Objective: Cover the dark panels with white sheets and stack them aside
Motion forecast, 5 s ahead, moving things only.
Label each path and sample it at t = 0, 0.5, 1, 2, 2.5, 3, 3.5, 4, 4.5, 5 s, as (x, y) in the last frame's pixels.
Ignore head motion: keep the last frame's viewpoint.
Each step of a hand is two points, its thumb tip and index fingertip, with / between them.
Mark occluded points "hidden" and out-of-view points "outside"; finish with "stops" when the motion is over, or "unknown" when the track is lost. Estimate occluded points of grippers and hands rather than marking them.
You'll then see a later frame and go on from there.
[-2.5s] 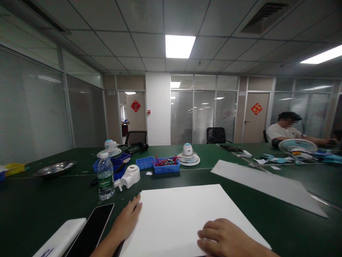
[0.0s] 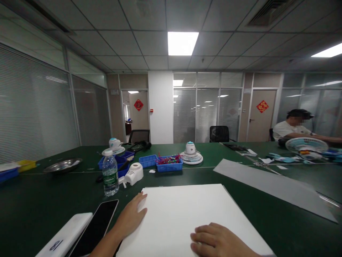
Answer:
dark flat panel: hidden hidden outside hidden hidden hidden hidden hidden hidden (187, 249)
opaque white sheet: (187, 218) (190, 219) (191, 219) (190, 218) (190, 218) (190, 218) (190, 218) (190, 218) (190, 218) (192, 213)
translucent film sheet: (270, 184) (270, 184) (270, 184) (269, 185) (195, 208) (193, 214) (193, 216) (191, 216) (188, 217) (192, 211)
left hand: (145, 210)/(147, 195) (142, 211)/(147, 195) (147, 209)/(149, 197) (154, 211)/(149, 198) (149, 212)/(149, 197) (142, 194)/(146, 191) (145, 206)/(147, 193) (145, 208)/(149, 197) (145, 207)/(148, 197) (145, 199)/(149, 196)
right hand: outside/(190, 247) (200, 254)/(199, 250) (227, 200)/(220, 191) (260, 185)/(258, 188) (210, 246)/(208, 238) (205, 253)/(202, 242) outside/(199, 244) outside/(191, 240) outside/(189, 243) unknown

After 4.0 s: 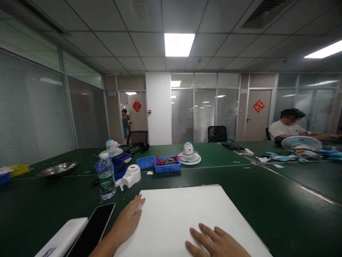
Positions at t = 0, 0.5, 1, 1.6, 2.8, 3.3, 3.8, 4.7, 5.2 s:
dark flat panel: hidden hidden (184, 251) (181, 231) (204, 201) (249, 201) (254, 194) hidden hidden
opaque white sheet: (187, 220) (187, 220) (189, 215) (192, 203) (204, 192) hidden hidden (273, 184) (273, 184)
translucent film sheet: (187, 218) (185, 219) (189, 213) (191, 202) (205, 191) hidden hidden hidden hidden
left hand: (142, 211)/(145, 200) (141, 210)/(145, 200) (141, 201)/(145, 199) (147, 214)/(148, 198) (139, 205)/(144, 192) (139, 206)/(144, 196) (140, 206)/(145, 197) (140, 204)/(145, 197) (139, 198)/(142, 195)

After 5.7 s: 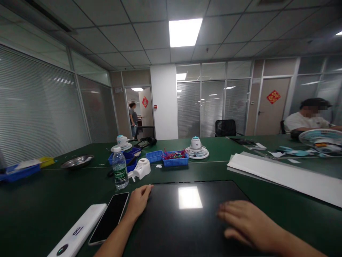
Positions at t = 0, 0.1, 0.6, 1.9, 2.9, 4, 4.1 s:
dark flat panel: (195, 218) (202, 214) stops
translucent film sheet: (283, 175) (283, 175) (283, 175) (295, 180) (241, 213) (199, 218) (199, 218)
left hand: (151, 185)/(155, 186) (156, 189)/(157, 184) (160, 196)/(161, 191) (159, 196)/(161, 191) (158, 194)/(159, 191) (154, 199)/(158, 191) (155, 199)/(157, 191)
right hand: (230, 211)/(221, 200) (241, 192)/(234, 182) (267, 187)/(274, 186) (276, 188)/(269, 180) (219, 232)/(211, 223) (267, 186)/(266, 185) (269, 185)/(269, 185)

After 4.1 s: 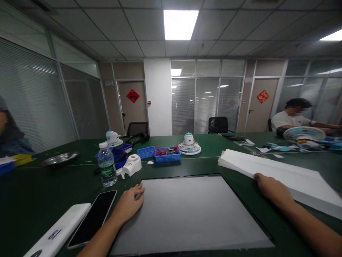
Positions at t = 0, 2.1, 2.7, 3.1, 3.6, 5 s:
opaque white sheet: (273, 175) (255, 169) (261, 170) (227, 181) (189, 211) (191, 207)
translucent film sheet: hidden (252, 165) (252, 165) (252, 165) (252, 165) (275, 177)
translucent film sheet: (274, 173) (184, 213) (184, 213) (184, 213) hidden hidden
right hand: (257, 178)/(256, 178) (255, 179)/(254, 179) (259, 179)/(258, 180) (229, 197)/(215, 187) outside/(187, 240) (254, 179)/(254, 179)

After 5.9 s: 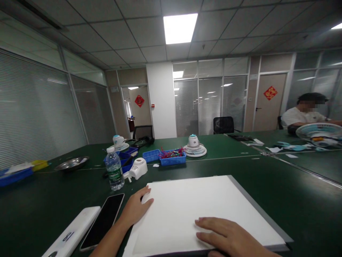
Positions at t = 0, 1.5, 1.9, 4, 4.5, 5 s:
dark flat panel: hidden (189, 236) (193, 222) hidden hidden (192, 217)
opaque white sheet: (198, 211) (198, 201) (199, 195) hidden (264, 164) (264, 164)
translucent film sheet: (203, 211) (195, 201) (196, 195) hidden hidden hidden
left hand: (152, 199)/(151, 189) (150, 203)/(154, 191) (156, 205)/(157, 191) (145, 202)/(148, 194) (144, 196)/(148, 193) (149, 198)/(152, 193)
right hand: (213, 256)/(198, 237) (236, 249)/(214, 231) (233, 219)/(221, 214) unknown

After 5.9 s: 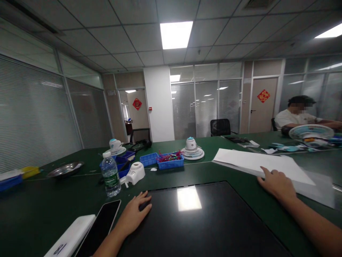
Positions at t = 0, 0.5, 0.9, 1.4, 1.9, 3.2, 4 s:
opaque white sheet: (259, 163) (259, 163) (259, 163) (259, 163) (259, 163) (289, 184) (239, 192)
translucent film sheet: (270, 168) (262, 170) (265, 183) (209, 199) (189, 228) (191, 233) (191, 233)
left hand: (151, 204)/(152, 196) (149, 206)/(150, 197) (146, 208)/(148, 198) (145, 202)/(146, 195) (148, 206)/(145, 191) (150, 206)/(148, 196) (146, 204)/(146, 198)
right hand: (257, 176)/(262, 169) (260, 180)/(262, 184) (263, 188)/(263, 196) (233, 213)/(222, 208) unknown

